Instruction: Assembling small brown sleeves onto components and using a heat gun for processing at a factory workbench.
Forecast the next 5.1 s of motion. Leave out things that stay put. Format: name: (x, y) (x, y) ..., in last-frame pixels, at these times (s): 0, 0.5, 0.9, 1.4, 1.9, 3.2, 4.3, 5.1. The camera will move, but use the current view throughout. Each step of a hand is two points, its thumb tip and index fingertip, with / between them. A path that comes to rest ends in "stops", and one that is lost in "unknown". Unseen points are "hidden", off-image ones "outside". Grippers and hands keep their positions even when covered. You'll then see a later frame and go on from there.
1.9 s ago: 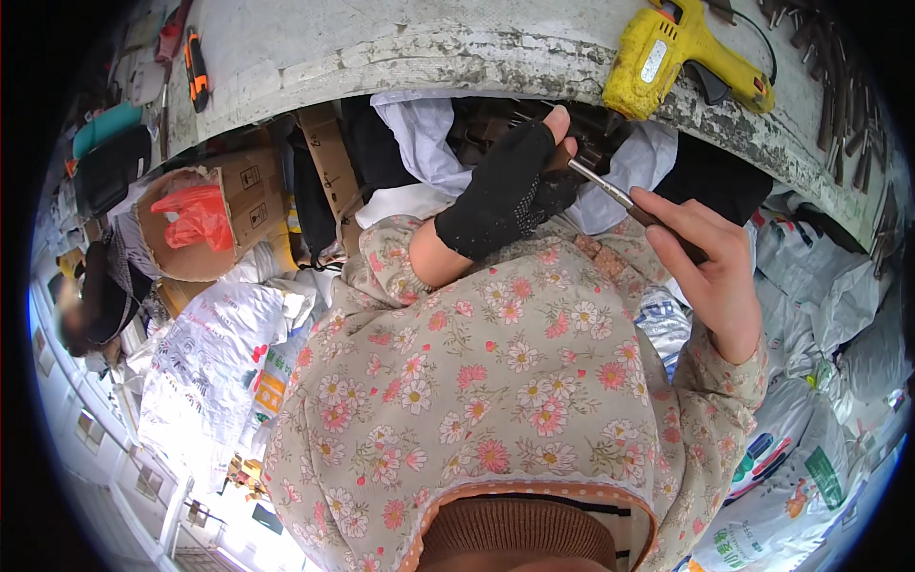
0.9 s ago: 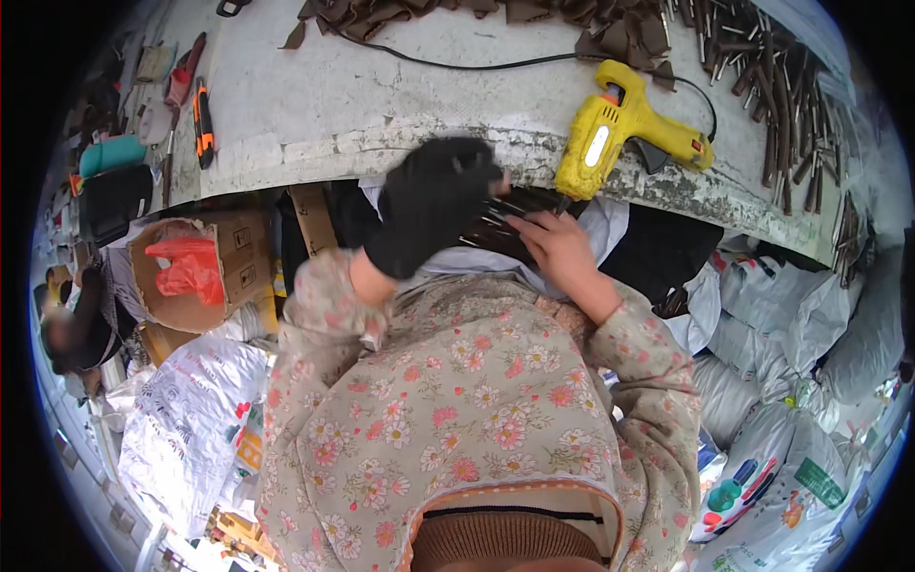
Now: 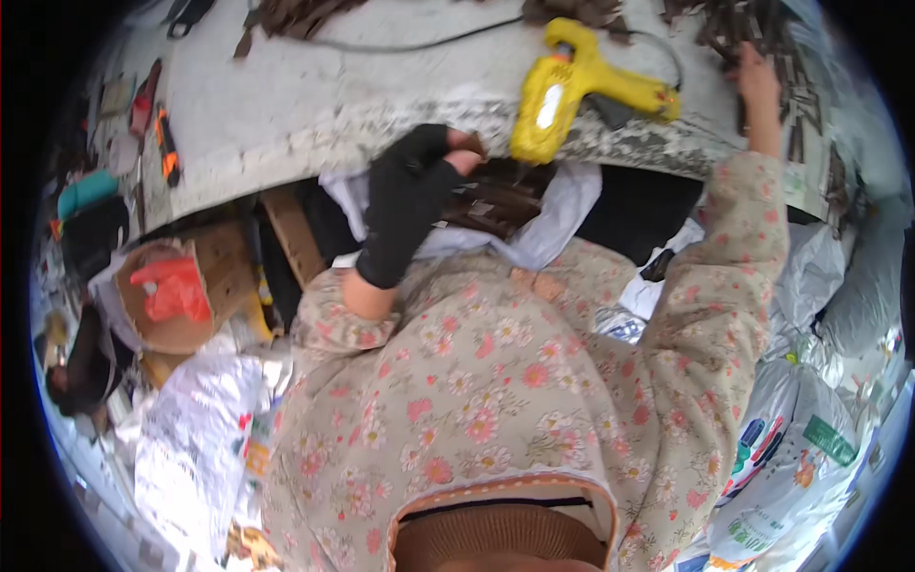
brown brush handle: (743, 86) (632, 88) (628, 89) (605, 114) (553, 251) (516, 205) hidden hidden
brown brush handle: hidden hidden hidden hidden hidden hidden (735, 90) (630, 92)
brown brush head sleeve: (473, 146) (510, 200) (516, 194) (503, 203) (487, 214) hidden hidden hidden
left hand: (472, 154)/(466, 136) (499, 209)/(496, 196) (509, 204)/(506, 190) (489, 190)/(493, 188) (476, 172)/(489, 201) outside (495, 209)/(492, 190) (500, 200)/(498, 186)
right hand: (739, 46)/(741, 54) (619, 108)/(640, 59) (614, 117)/(627, 65) (602, 148)/(609, 99) (568, 275)/(551, 238) (524, 230)/(513, 206) (738, 96)/(732, 76) (616, 111)/(629, 66)

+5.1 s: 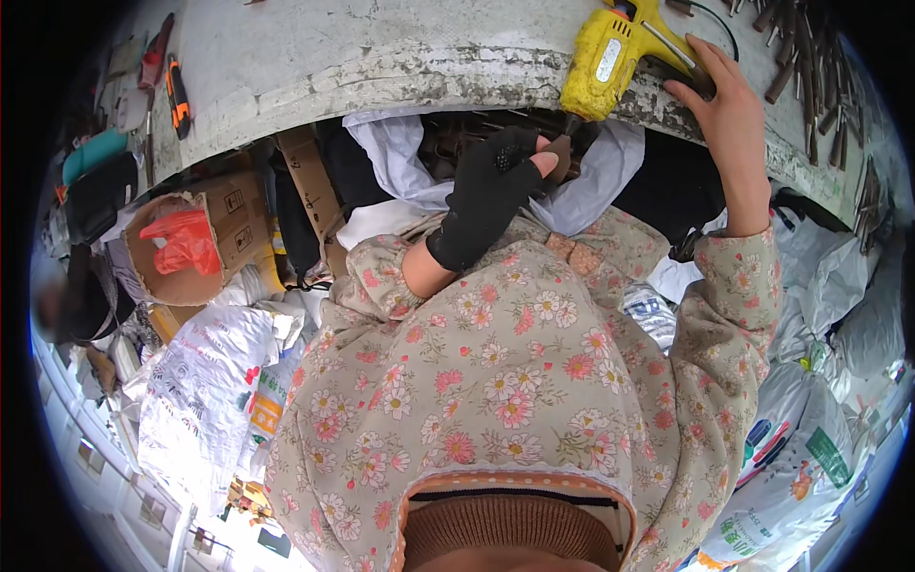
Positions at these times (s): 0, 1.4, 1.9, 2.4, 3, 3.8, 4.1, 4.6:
brown brush handle: (691, 66) (562, 220) (533, 147) hidden hidden hidden hidden hidden
brown brush handle: hidden hidden hidden hidden (782, 131) (689, 65) (688, 66) (602, 226)
brown brush head sleeve: (559, 154) (515, 204) hidden hidden hidden hidden hidden hidden
brown brush head sleeve: hidden hidden hidden hidden (521, 41) (561, 154) (558, 160) (527, 176)
left hand: (546, 157)/(544, 142) (519, 218)/(523, 194) outside outside (514, 62)/(511, 37) (553, 159)/(553, 143) (542, 156)/(545, 146) (520, 125)/(530, 165)
right hand: (674, 83)/(691, 39) (559, 227)/(547, 199) (550, 154)/(535, 125) (717, 144)/(711, 126) (782, 101)/(784, 86) (667, 82)/(686, 33) (668, 85)/(688, 39) (618, 248)/(601, 210)

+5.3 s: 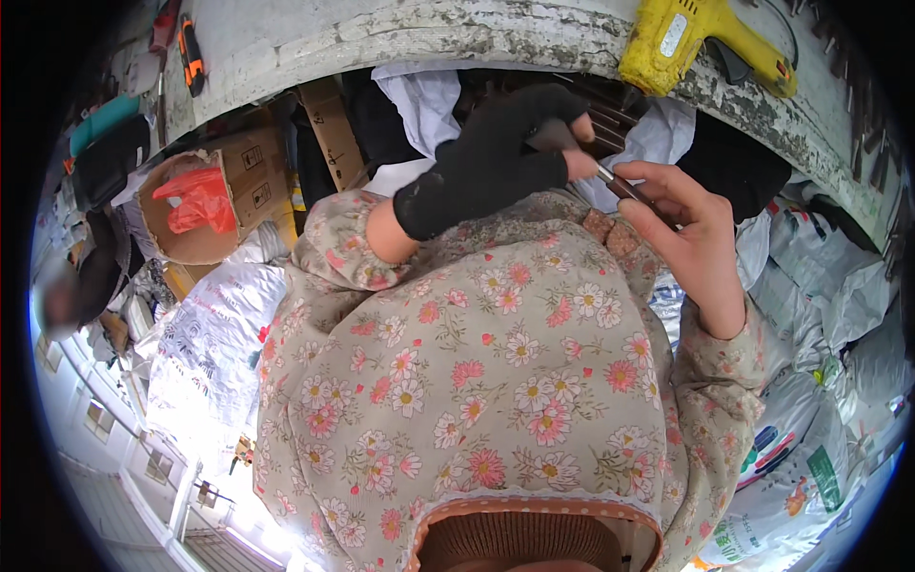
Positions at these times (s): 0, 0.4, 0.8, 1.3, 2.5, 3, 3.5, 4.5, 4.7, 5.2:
brown brush handle: (633, 197) (609, 183) (610, 175) (599, 188) (591, 139) hidden hidden hidden hidden hidden
brown brush handle: hidden hidden hidden hidden hidden (853, 97) (835, 100) (742, 46) (690, 124) (654, 213)
brown brush head sleeve: (555, 139) (549, 116) (553, 110) hidden hidden hidden hidden hidden hidden hidden
brown brush head sleeve: hidden hidden hidden hidden hidden (543, 9) (589, 123) (601, 132) (566, 124) (574, 153)
left hand: (574, 146)/(577, 128) (548, 159)/(562, 150) (548, 155)/(549, 132) (535, 158)/(559, 150) outside outside (580, 140)/(576, 107) (591, 120)/(589, 116) (558, 79)/(564, 106) (577, 101)/(581, 129)
right hand: (627, 206)/(623, 169) (618, 204)/(611, 169) (617, 196)/(613, 164) (602, 203)/(597, 171) (601, 167)/(594, 140) (847, 108)/(857, 109) (832, 116)/(834, 80) (724, 71)/(744, 28) (692, 156)/(696, 102) (672, 240)/(661, 196)

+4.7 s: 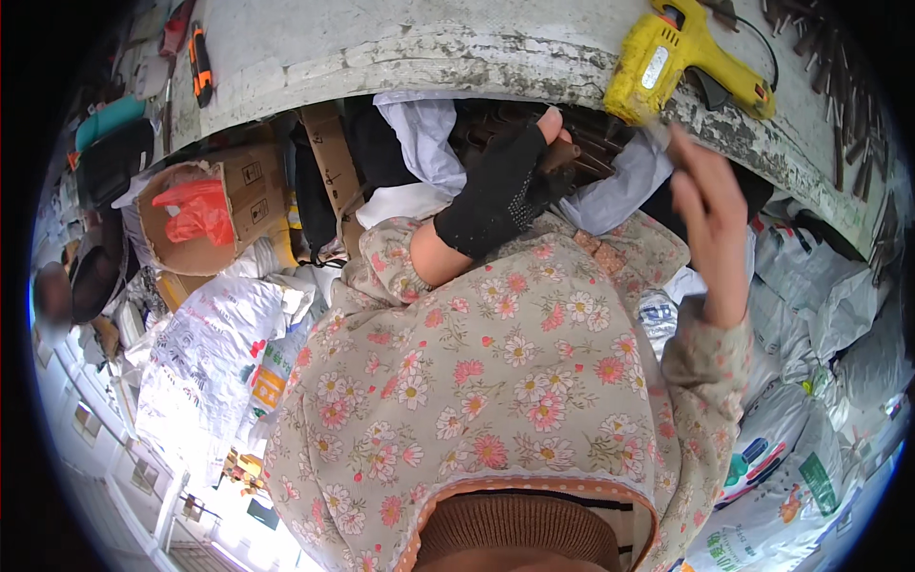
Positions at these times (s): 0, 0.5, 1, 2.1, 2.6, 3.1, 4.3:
brown brush handle: (675, 154) (638, 238) (629, 224) hidden hidden hidden hidden
brown brush handle: hidden hidden hidden (847, 144) (791, 114) (728, 74) (640, 233)
brown brush head sleeve: (559, 154) (565, 182) (570, 181) hidden hidden hidden hidden
brown brush head sleeve: hidden hidden hidden outside (590, 156) (602, 157) (568, 168)
left hand: (553, 112)/(558, 137) (570, 134)/(573, 160) (574, 186)/(579, 172) outside (576, 159)/(574, 145) (596, 160)/(595, 145) (568, 119)/(564, 152)
right hand: (676, 184)/(681, 134) (654, 263)/(644, 223) (623, 240)/(615, 204) (834, 156)/(842, 150) (780, 105)/(794, 90) (708, 98)/(737, 51) (658, 256)/(643, 218)

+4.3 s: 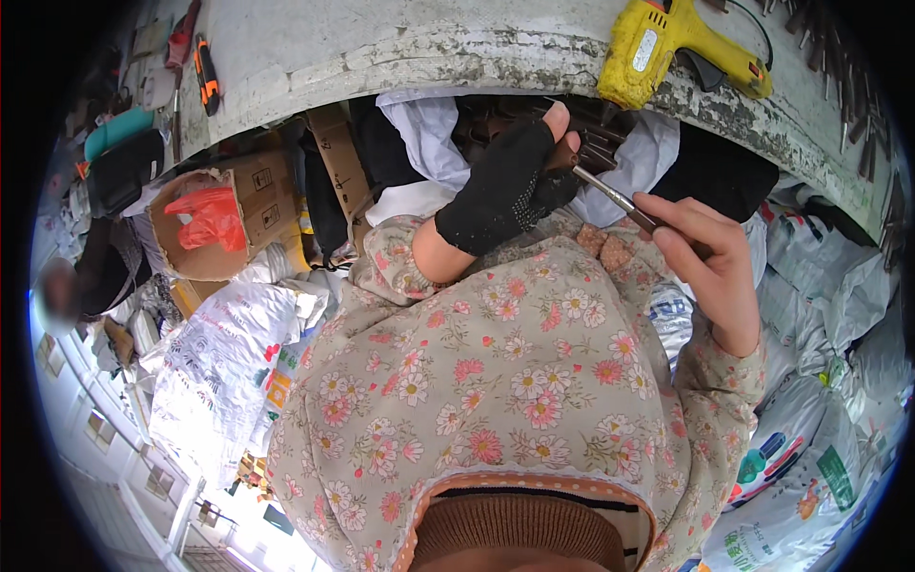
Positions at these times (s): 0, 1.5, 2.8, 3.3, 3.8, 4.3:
brown brush handle: (639, 216) (579, 145) hidden hidden hidden hidden
brown brush handle: hidden hidden (749, 81) (729, 66) (650, 188) (644, 202)
brown brush head sleeve: hidden hidden (582, 149) (594, 142) (556, 148) (567, 168)
left hand: (558, 108)/(557, 141) outside (572, 154)/(568, 135) (586, 149)/(585, 133) (543, 108)/(551, 130) (559, 114)/(570, 147)
right hand: (659, 238)/(641, 200) (580, 177)/(574, 153) (731, 79)/(749, 43) (708, 79)/(727, 36) (662, 214)/(649, 166) (656, 230)/(635, 195)

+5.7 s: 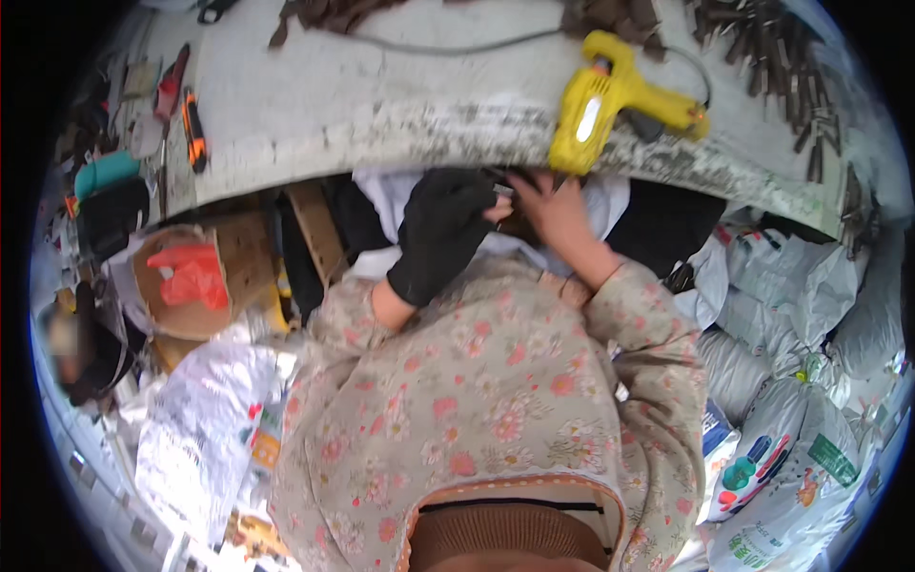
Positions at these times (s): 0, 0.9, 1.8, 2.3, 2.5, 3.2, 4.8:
white sack of brushes: (503, 222) (474, 221) (462, 180) (462, 180) (462, 180) hidden hidden
left hand: (499, 220)/(497, 204) (408, 195)/(407, 177) (388, 74)/(382, 57) (390, 80)/(389, 59) (379, 77)/(382, 61) unknown
right hand: (519, 214)/(513, 185) (472, 211)/(486, 152) unknown

